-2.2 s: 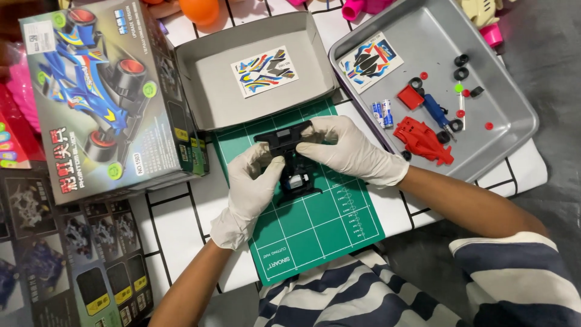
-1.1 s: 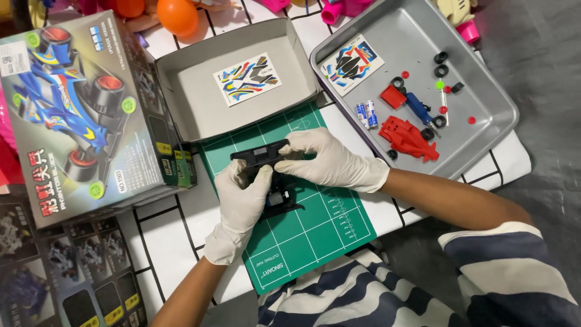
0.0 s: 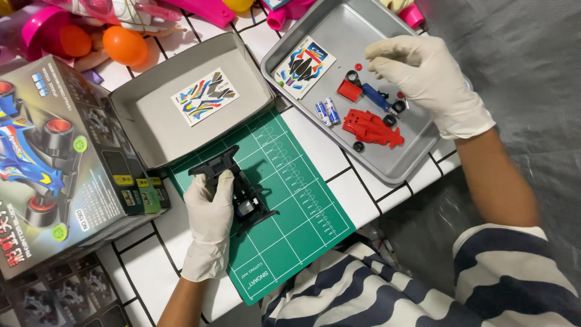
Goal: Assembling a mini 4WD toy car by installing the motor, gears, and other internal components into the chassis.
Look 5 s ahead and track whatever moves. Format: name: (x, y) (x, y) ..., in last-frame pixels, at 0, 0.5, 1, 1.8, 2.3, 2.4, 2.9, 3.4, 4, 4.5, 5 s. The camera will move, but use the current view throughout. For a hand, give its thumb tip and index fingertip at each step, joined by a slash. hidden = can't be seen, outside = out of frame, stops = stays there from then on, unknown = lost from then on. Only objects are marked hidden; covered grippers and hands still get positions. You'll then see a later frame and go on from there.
black rubber tire: (411, 70) (411, 70) (415, 65) (400, 106) hidden hidden hidden hidden hidden hidden hidden
left hand: (227, 173)/(213, 194) (216, 178)/(218, 178) (212, 183)/(211, 200) (206, 177)/(210, 194) (203, 185)/(210, 179) (203, 186)/(210, 180) (202, 176)/(207, 194) (199, 176)/(204, 196) (197, 176)/(201, 197) (201, 174)/(203, 198) (200, 173)/(205, 195)
right hand: (372, 62)/(365, 53) (424, 57)/(421, 46) (423, 71)/(406, 59) (406, 111)/(396, 98) (400, 110)/(394, 103) (400, 111)/(394, 102) (406, 111)/(395, 103) (406, 111)/(396, 100) (403, 112)/(394, 103) (420, 105)/(402, 102) (397, 121)/(379, 113)

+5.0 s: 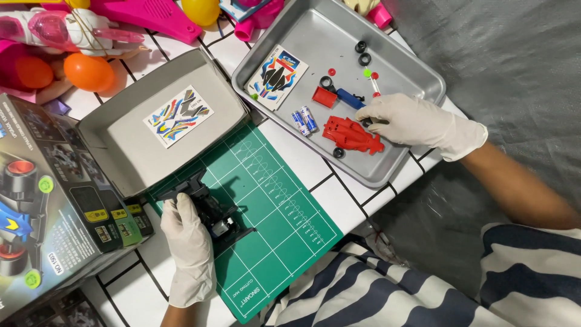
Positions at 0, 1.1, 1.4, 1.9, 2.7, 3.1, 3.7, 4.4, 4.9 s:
black rubber tire: (367, 122) (357, 57) (356, 71) (360, 68) (358, 76) (353, 62) hidden hidden hidden
black rubber tire: (365, 59) hidden hidden hidden hidden (345, 67) (325, 61) (339, 61) (336, 63)
left hand: (179, 197)/(186, 219) (178, 196)/(186, 219) (179, 197)/(186, 220) (180, 196)/(186, 221) (187, 202)/(193, 191) (182, 197)/(187, 221) stops
right hand: (373, 124)/(356, 117) (354, 64)/(354, 55) (354, 77)/(350, 66) (360, 71)/(348, 62) (354, 88)/(348, 72) (353, 69)/(341, 72) (338, 60)/(318, 65) (345, 62)/(332, 55) (339, 66)/(327, 58)

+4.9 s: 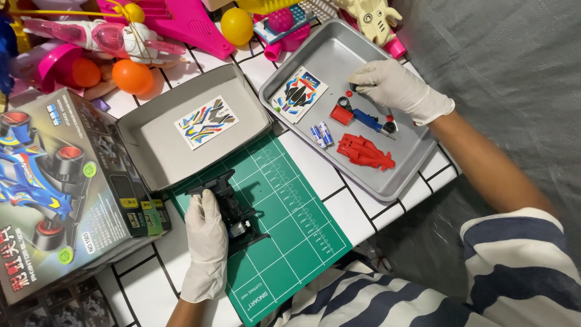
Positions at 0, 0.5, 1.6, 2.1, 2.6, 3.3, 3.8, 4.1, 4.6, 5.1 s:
black rubber tire: (377, 73) (377, 73) (377, 73) (377, 73) (377, 73) (368, 72) (367, 72) (368, 77) (368, 79) (364, 84)
left hand: (206, 193)/(207, 217) (207, 192)/(205, 217) (208, 196)/(207, 218) (209, 193)/(207, 217) (207, 193)/(206, 216) (206, 193)/(207, 217) (207, 192)/(208, 217) (208, 202)/(210, 189) stops
right hand: (358, 88)/(348, 80) (382, 97)/(351, 83) (379, 99)/(349, 84) (380, 98)/(353, 89) (394, 80)/(378, 81) (385, 76)/(366, 69) (377, 72)/(361, 67) (364, 81)/(356, 69) (367, 83)/(359, 69) (363, 88)/(355, 82)

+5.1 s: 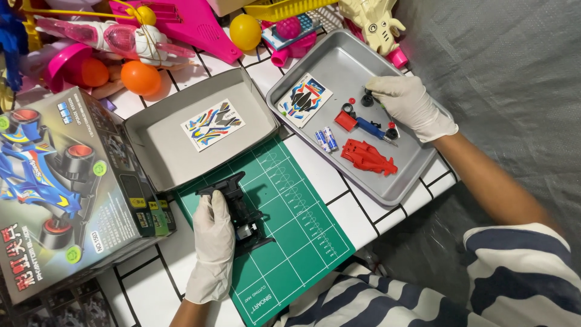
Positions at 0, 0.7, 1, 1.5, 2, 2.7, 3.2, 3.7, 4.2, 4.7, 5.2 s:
left hand: (213, 204)/(215, 190) (217, 195)/(217, 218) (215, 195)/(215, 220) (216, 194)/(216, 218) (215, 194)/(213, 218) (216, 194)/(214, 219) (215, 198)/(215, 213) (215, 202)/(217, 195) (214, 205)/(217, 190) stops
right hand: (368, 95)/(361, 88) (397, 107)/(366, 85) (392, 104)/(365, 88) (398, 107)/(367, 84) (399, 105)/(366, 85) (381, 97)/(364, 89) (349, 128)/(346, 116) (362, 105)/(362, 101) (359, 106)/(356, 102) (353, 109)/(345, 96) (349, 111)/(343, 102)

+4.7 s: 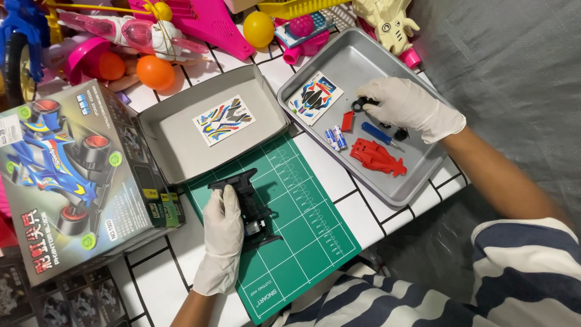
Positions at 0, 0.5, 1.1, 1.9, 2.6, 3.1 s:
black rubber tire: (358, 105) (356, 105) (356, 108) (359, 100) (364, 88) (373, 111)
left hand: (223, 198)/(228, 186) (225, 198)/(228, 184) (223, 200)/(226, 186) (226, 197)/(229, 184) (228, 190)/(226, 213) (223, 185)/(213, 217)
right hand: (364, 110)/(357, 96) (361, 111)/(354, 102) (360, 110)/(362, 108) (356, 114)/(354, 98) (360, 91)/(352, 90) (376, 116)/(367, 119)

